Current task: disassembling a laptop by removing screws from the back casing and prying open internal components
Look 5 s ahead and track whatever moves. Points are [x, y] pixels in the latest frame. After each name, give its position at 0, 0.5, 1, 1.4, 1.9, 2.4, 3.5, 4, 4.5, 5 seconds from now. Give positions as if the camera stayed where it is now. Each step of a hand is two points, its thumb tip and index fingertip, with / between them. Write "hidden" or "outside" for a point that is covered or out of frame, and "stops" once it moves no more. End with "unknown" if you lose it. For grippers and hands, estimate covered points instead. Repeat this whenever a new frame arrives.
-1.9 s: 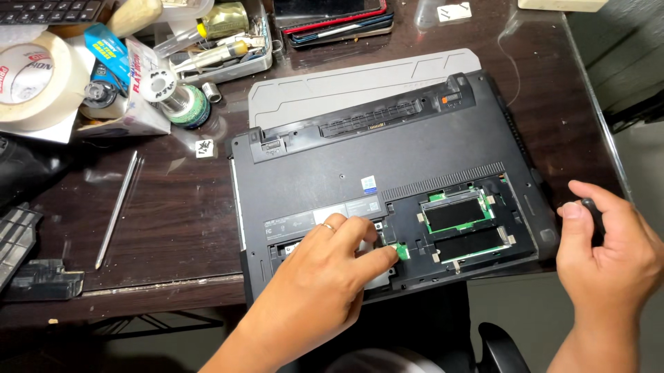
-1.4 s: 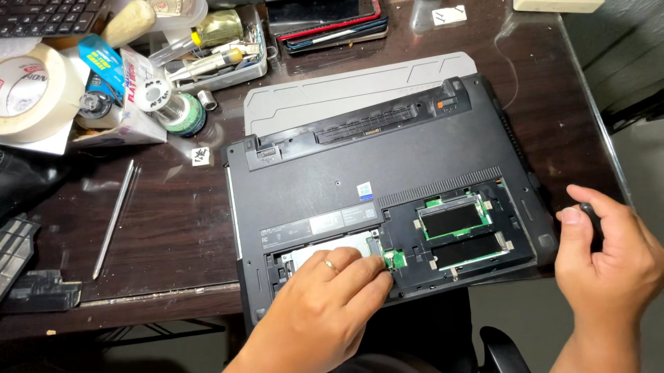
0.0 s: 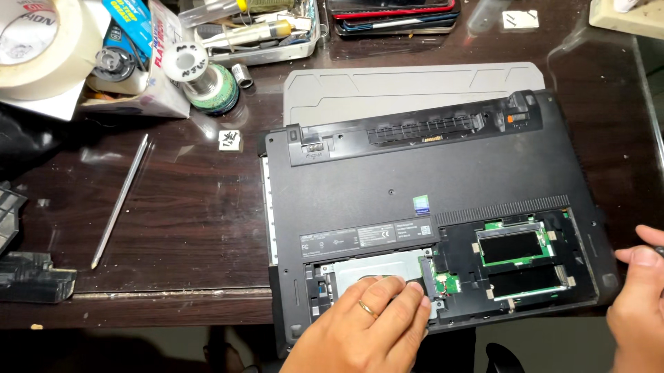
dark-handled precision screwdriver: [602, 282] [553, 302] [501, 323] [506, 325] [486, 326] [486, 339] [481, 337] [486, 322] [659, 350] [508, 286]
left hand: [421, 306]/[425, 302] [421, 307]/[416, 304] [418, 309]/[413, 297] [417, 308]/[413, 299] [421, 315]/[417, 300] [430, 322]/[418, 305] [430, 332]/[425, 308] [451, 349]/[437, 295] [430, 350]/[433, 302] [424, 348]/[431, 306]

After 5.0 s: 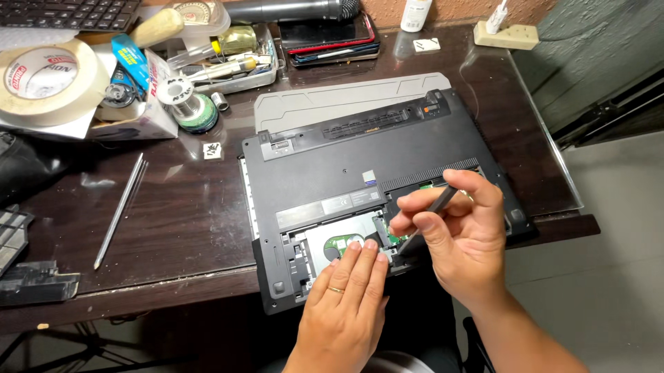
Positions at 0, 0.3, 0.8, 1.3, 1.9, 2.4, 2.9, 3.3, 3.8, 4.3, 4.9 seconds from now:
dark-handled precision screwdriver: [427, 216] [423, 214] [401, 231] [404, 215] [407, 214] [411, 222] [414, 207] [413, 203] [413, 206] [407, 212] [402, 167]
left hand: [385, 291]/[386, 256] [384, 290]/[386, 255] [368, 276]/[374, 248] [371, 276]/[373, 248] [373, 277]/[371, 248] [372, 277]/[371, 247] [375, 267]/[369, 255] [361, 253]/[369, 249] [357, 254]/[366, 252] stops
right hand: [423, 216]/[448, 181] [416, 217]/[437, 186] [395, 243]/[403, 230] [402, 225]/[406, 191] [394, 232]/[388, 211] [382, 238]/[385, 226] [393, 230]/[395, 203] [394, 229]/[395, 204] [389, 233]/[391, 207] [387, 237]/[388, 211] [384, 192]/[395, 153]

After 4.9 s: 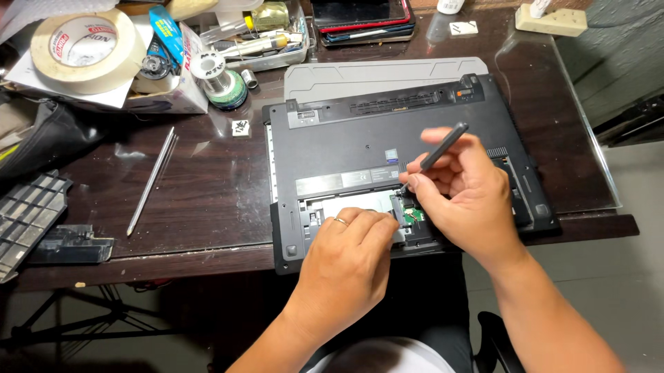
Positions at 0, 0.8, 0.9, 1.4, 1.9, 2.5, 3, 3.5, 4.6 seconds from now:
dark-handled precision screwdriver: [436, 153] [416, 171] [415, 173] [420, 157] [425, 161] [423, 165] [421, 161] [450, 154] hidden
left hand: [381, 239]/[393, 232] [372, 240]/[389, 227] [372, 240]/[389, 225] [372, 238]/[385, 233] [374, 235]/[383, 234] [370, 239]/[387, 228] [371, 240]/[387, 228] [378, 240]/[389, 228] [395, 248]/[426, 225]
right hand: [414, 178]/[429, 139] [418, 178]/[421, 152] [423, 180]/[410, 155] [421, 163]/[433, 119] [405, 180]/[406, 157] [396, 181]/[402, 169] [404, 182]/[400, 160] [420, 178]/[424, 150] [523, 147]/[533, 109]

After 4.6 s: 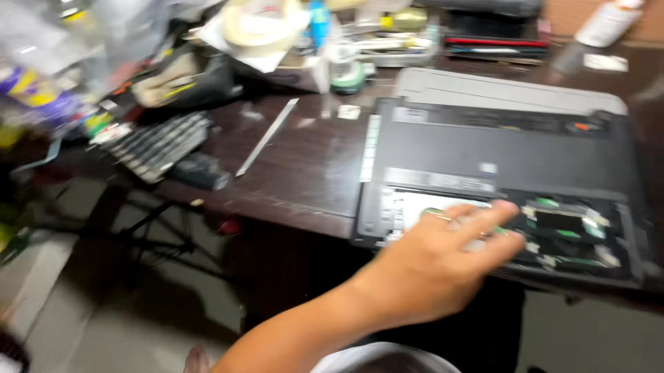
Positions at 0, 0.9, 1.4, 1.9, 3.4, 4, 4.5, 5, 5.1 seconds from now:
roll of masking tape: [261, 21] [261, 21] [261, 21] [259, 21] [228, 124] hidden hidden [356, 175] [356, 180]
left hand: [466, 251]/[508, 236] [279, 132]/[269, 105] [264, 103]/[264, 71] [253, 53]/[251, 25] [305, 179]/[291, 167] [325, 235]/[307, 236] [329, 236]/[313, 242] [400, 239]/[381, 184] [400, 233]/[378, 173]

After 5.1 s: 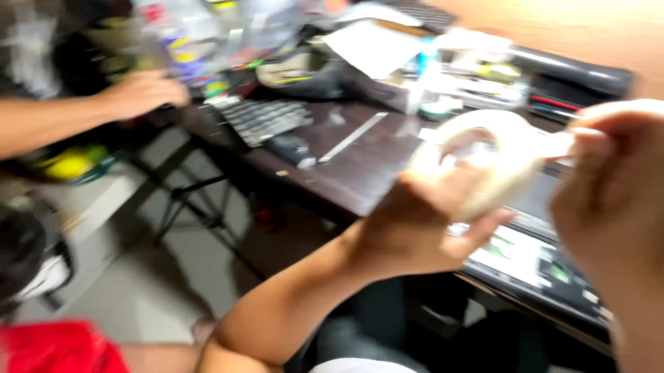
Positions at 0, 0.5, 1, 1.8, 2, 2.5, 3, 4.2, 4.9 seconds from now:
roll of masking tape: [477, 164] [453, 153] [463, 145] [493, 138] [495, 139] [489, 142] [482, 140] [476, 143] [472, 113]
small piece of masking tape: [557, 145] [555, 160] [586, 168] [574, 165] [570, 165] [566, 178] [543, 165] [577, 193] [565, 188]
left hand: [508, 216]/[502, 161] [508, 187]/[442, 189] [496, 197]/[479, 177] [519, 207]/[520, 147] [519, 203]/[514, 151] [504, 205]/[513, 151] [498, 198]/[494, 159] [497, 208]/[504, 151] [500, 175]/[503, 116]
right hand: [593, 131]/[585, 137] [638, 148]/[649, 145] [584, 168]/outside [543, 197]/[599, 156] [558, 187]/[621, 178] [569, 189]/[605, 141] [539, 163]/[535, 141] [535, 203]/[594, 144] [538, 154]/[534, 157]

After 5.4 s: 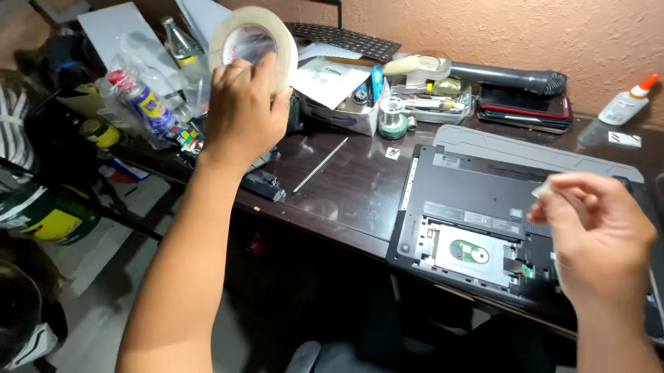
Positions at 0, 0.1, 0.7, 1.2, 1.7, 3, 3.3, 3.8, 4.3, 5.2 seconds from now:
roll of masking tape: [252, 54] [259, 62] [328, 77] [325, 83] stops
small piece of masking tape: [544, 191] [559, 208] [530, 233] [489, 217] [484, 224] [446, 232] [383, 181] [380, 169] [379, 174] [379, 174]
left hand: [288, 94]/[276, 59] [289, 100]/[281, 83] [329, 106]/[341, 82] [448, 230]/[453, 217] [473, 244]/[473, 246] [449, 227]/[448, 246] [381, 179]/[381, 190] [380, 160]/[370, 164] [378, 165]/[369, 168] [380, 170]/[372, 170]
right hand: [544, 191]/[553, 182] [560, 208]/[572, 198] [519, 233]/[517, 223] [489, 208]/[495, 199] [489, 214]/[494, 205] [483, 270]/[450, 239] [473, 231]/[465, 191] [471, 226]/[464, 220] [471, 228]/[464, 222] [485, 240]/[477, 235]

